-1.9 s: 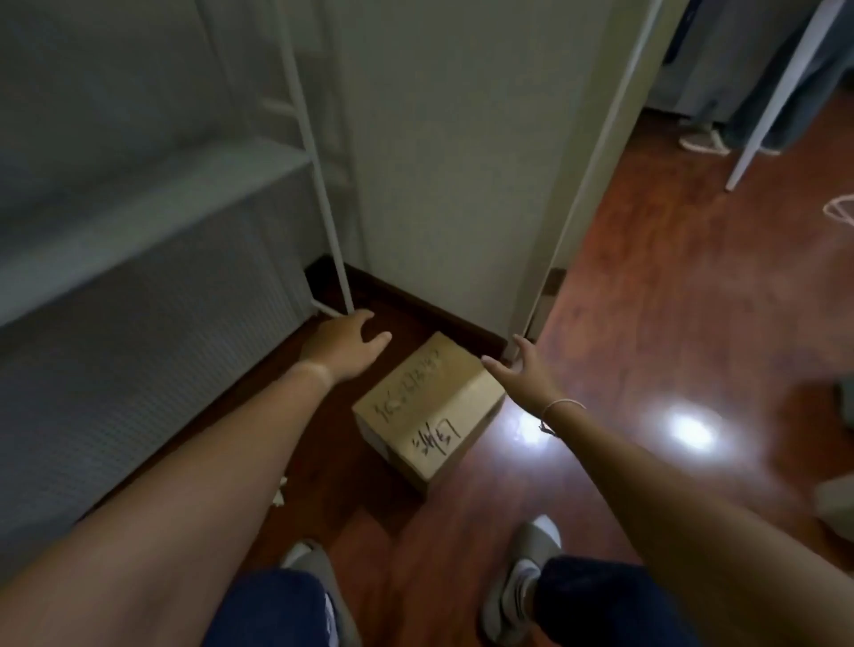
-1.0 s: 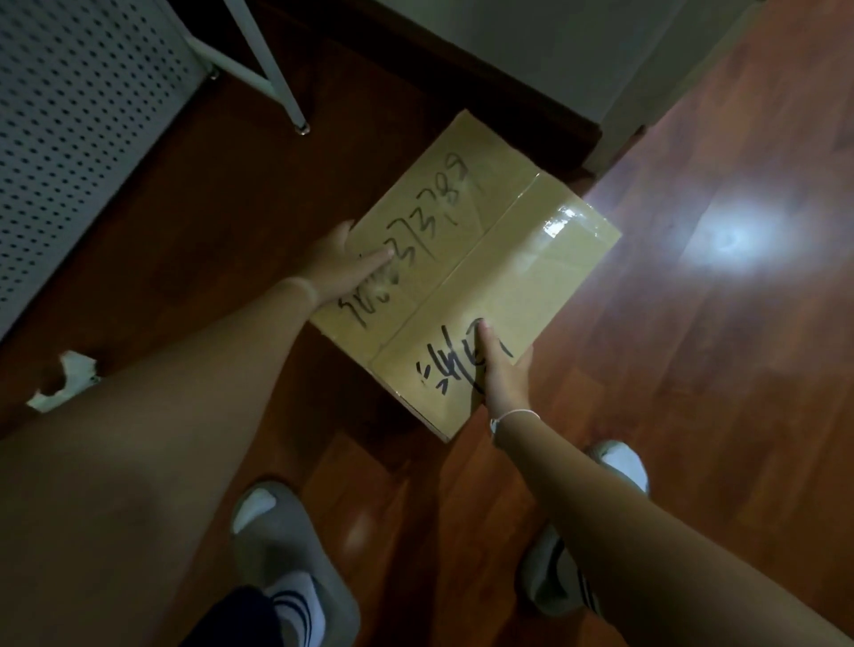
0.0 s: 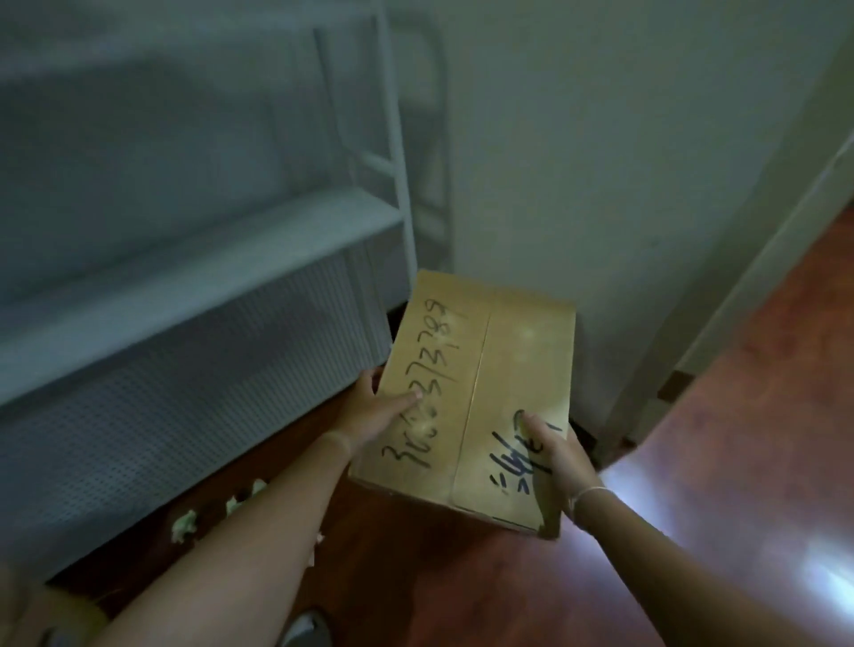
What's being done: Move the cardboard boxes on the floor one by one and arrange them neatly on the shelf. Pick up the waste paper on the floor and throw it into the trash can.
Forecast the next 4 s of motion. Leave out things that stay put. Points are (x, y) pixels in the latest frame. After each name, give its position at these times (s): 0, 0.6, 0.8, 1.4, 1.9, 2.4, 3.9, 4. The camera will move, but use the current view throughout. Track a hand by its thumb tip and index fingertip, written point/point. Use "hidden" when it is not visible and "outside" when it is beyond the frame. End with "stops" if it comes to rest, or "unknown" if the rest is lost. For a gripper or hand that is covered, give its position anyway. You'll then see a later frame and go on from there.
cardboard box with black handwriting: (470, 398) (424, 235) (377, 147) outside outside outside outside outside
left hand: (423, 390)/(392, 366) (322, 261)/(275, 232) (225, 155)/(171, 125) unknown
right hand: (519, 418)/(522, 410) (510, 217)/(500, 228) (484, 112)/(466, 152) outside outside outside (64, 137)/(128, 80) (56, 211)/(111, 149)

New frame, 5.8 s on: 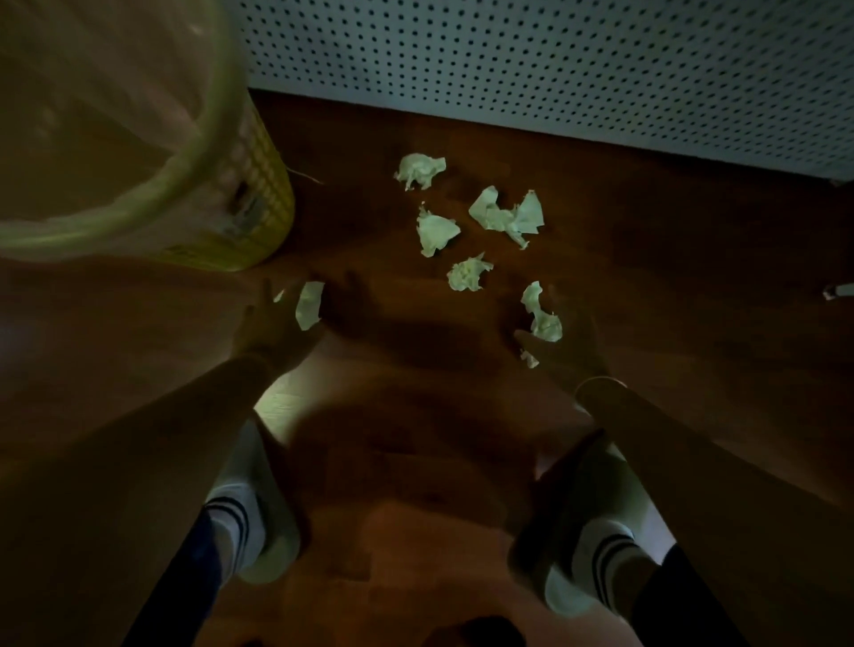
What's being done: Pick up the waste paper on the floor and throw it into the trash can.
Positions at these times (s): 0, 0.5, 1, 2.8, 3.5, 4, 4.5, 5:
small crumpled paper scrap: (304, 304) (336, 344) (215, 150) hidden hidden hidden hidden hidden
long crumpled paper scrap: (540, 321) (523, 258) (481, 107) hidden hidden hidden hidden hidden
pair of crumpled paper wads: (428, 201) (428, 201) (428, 201) (428, 201) (417, 235) (386, 165) outside outside
bunch of crumpled paper pieces: (498, 229) (498, 229) (498, 229) (498, 229) (482, 264) (488, 183) outside outside

